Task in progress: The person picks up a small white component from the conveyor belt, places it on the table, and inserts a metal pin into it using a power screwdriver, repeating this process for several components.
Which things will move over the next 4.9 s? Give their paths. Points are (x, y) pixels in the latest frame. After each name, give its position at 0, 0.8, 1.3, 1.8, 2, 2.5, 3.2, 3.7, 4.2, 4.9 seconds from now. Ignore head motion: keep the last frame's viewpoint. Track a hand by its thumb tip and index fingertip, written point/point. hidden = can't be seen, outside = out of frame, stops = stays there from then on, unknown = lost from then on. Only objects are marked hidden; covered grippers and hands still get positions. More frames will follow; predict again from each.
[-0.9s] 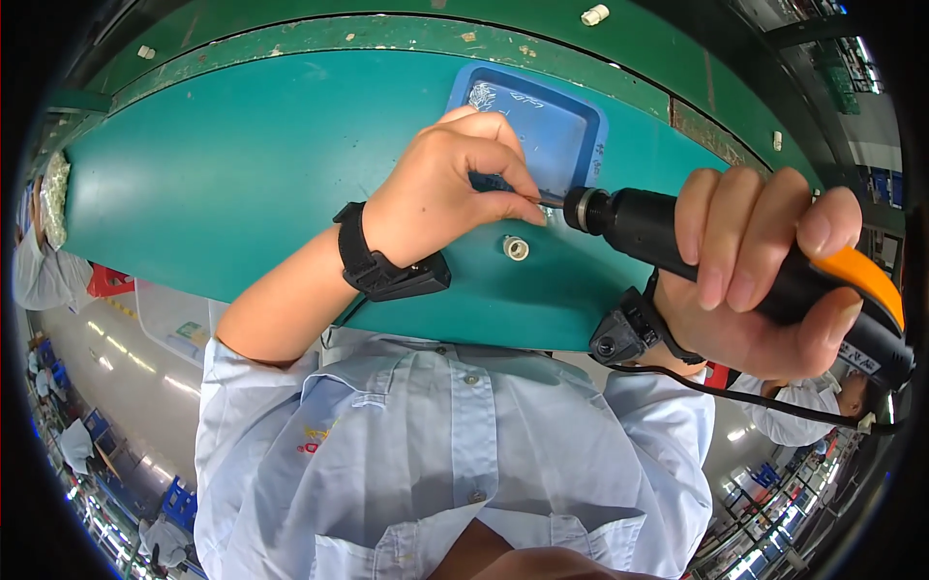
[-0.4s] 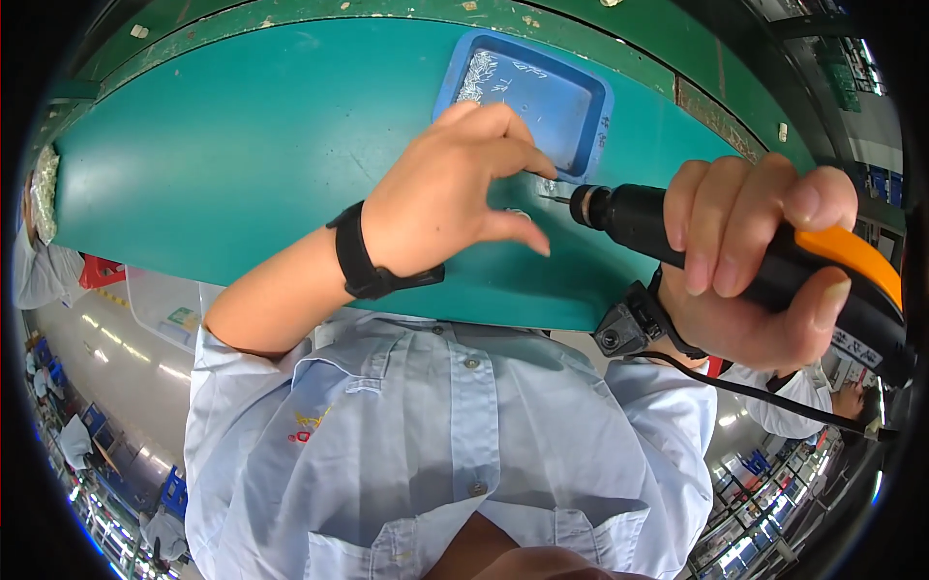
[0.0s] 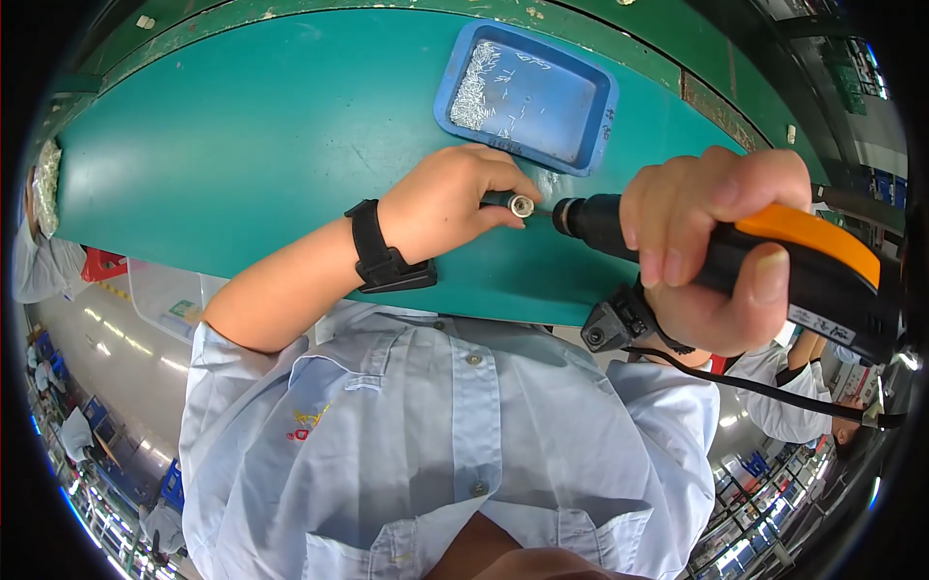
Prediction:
black and orange power screwdriver: (733, 258) (716, 259) (737, 255) (820, 261) (811, 216) (799, 183) (796, 143) (728, 86) (811, 167) (820, 243)
small white cylindrical component: (521, 206) (529, 212) (532, 219) outside outside stops
small white cylindrical component: (145, 22) (145, 22) (145, 22) (145, 22) (145, 22) outside (378, 56) (532, 220) stops
left hand: (514, 223)/(530, 202) (521, 225)/(531, 200) (528, 232)/(539, 208) outside outside outside/(169, 1) (370, 97)/(378, 68) (525, 238)/(537, 221) (540, 160)/(553, 118) (541, 180)/(539, 161)
right hand: (784, 274)/(726, 184) (640, 238)/(630, 185) (720, 261)/(694, 195) (847, 269)/(824, 204) (841, 221)/(813, 172) (829, 182)/(806, 150) (808, 115)/(778, 79) (690, 38)/(671, 33) (819, 124)/(786, 86) (864, 270)/(829, 185)

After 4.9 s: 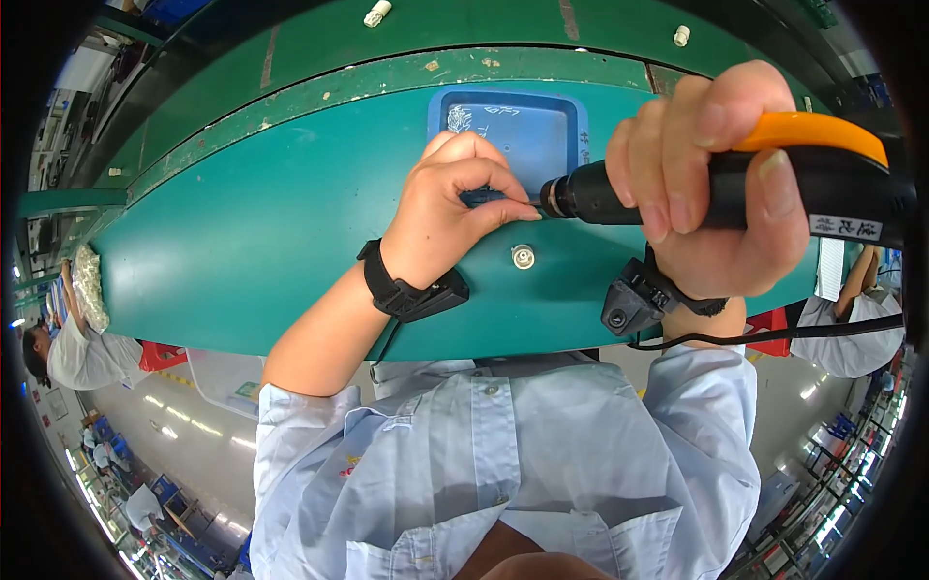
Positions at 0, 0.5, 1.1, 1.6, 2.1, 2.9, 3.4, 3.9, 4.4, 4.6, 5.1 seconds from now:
black and orange power screwdriver: (726, 188) (693, 237) (643, 236) (619, 240) (615, 210) (636, 95) (654, 86) (668, 118) (642, 151) (636, 146) (683, 150)
small white cylindrical component: (523, 257) (523, 257) (523, 240) (524, 242) (523, 238) (493, 233) (493, 233) (493, 233) (493, 233) (493, 233) hidden
left hand: (523, 215)/(515, 200) (529, 281)/(533, 238) (529, 257)/(527, 234) (532, 260)/(528, 233) (529, 256)/(527, 232) (504, 209)/(492, 173) (500, 153)/(503, 143) (507, 175)/(501, 159) (512, 191)/(502, 177) (510, 191)/(498, 175) (545, 228)/(529, 184)
right hand: (804, 191)/(708, 123) (795, 221)/(686, 154) (634, 240)/(580, 188) (607, 249)/(568, 199) (564, 220)/(549, 190) (629, 46)/(583, 48) (673, 35)/(618, 21) (750, 86)/(670, 42) (764, 132)/(649, 70) (762, 123)/(645, 62) (709, 94)/(664, 81)

